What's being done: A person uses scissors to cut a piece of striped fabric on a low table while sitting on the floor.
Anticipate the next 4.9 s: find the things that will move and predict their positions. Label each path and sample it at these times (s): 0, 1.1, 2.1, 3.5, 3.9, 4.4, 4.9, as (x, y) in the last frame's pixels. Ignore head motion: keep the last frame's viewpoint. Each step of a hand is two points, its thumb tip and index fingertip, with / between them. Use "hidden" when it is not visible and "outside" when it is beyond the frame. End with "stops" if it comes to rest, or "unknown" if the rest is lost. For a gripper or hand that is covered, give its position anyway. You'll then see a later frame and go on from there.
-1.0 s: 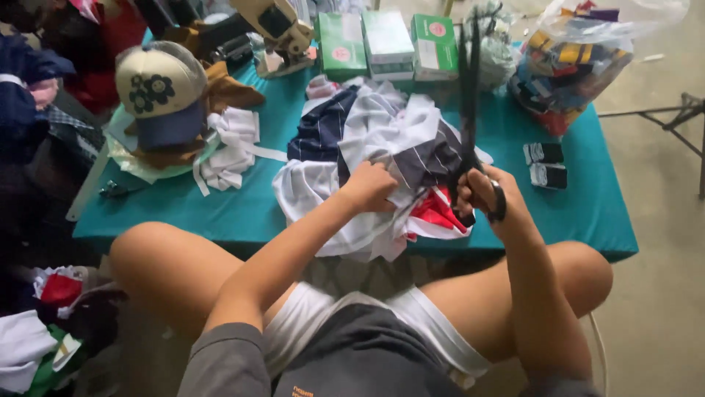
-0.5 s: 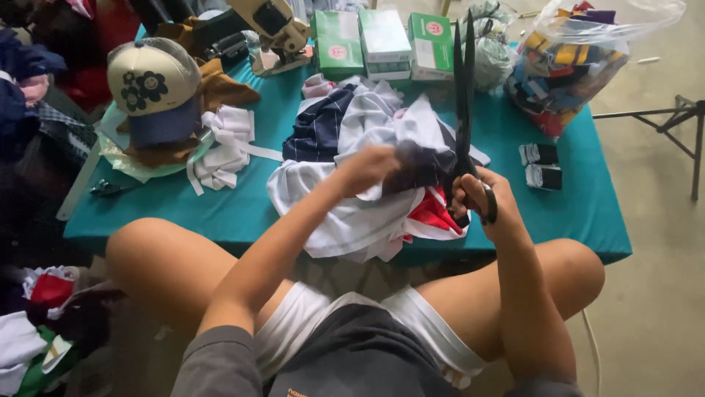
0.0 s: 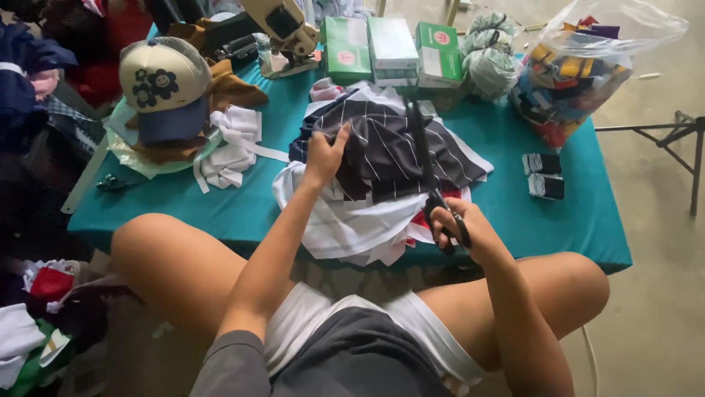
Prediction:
large black scissors: (427, 176) (406, 209) (408, 211) (404, 192) (397, 196) (404, 191) (395, 195)
dark gray pinstriped fabric: (397, 152) (404, 148) (394, 141) (408, 152) stops
left hand: (346, 129)/(346, 141) (352, 116)/(357, 127) (317, 100)/(342, 97) (365, 121)/(377, 128) (374, 117)/(373, 138) (369, 118)/(384, 144) (369, 113)/(373, 142)
right hand: (431, 209)/(433, 219) (428, 263)/(421, 265) (430, 259)/(430, 267) (412, 242)/(407, 239) (405, 245)/(401, 243) (409, 238)/(403, 237) (400, 243)/(396, 241)

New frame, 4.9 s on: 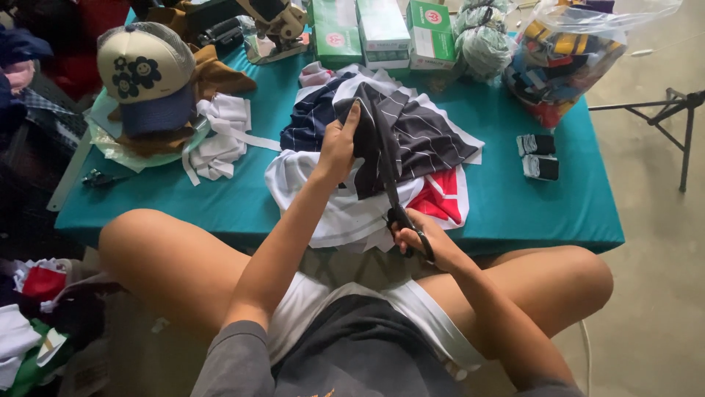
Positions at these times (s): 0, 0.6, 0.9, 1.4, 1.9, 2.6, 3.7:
large black scissors: (390, 182) (393, 178) (394, 179) (397, 181) (397, 183) (395, 180) (457, 169)
left hand: (361, 97)/(366, 128) (351, 97)/(361, 123) (349, 97)/(360, 121) (350, 95)/(363, 124) (351, 99)/(363, 128) (356, 102)/(360, 137) (341, 119)/(337, 108)
right hand: (397, 231)/(392, 229) (407, 235)/(394, 229) (402, 232)/(398, 227) (399, 230)/(402, 230) (398, 227)/(406, 230) (395, 236)/(397, 233) (458, 200)/(458, 215)

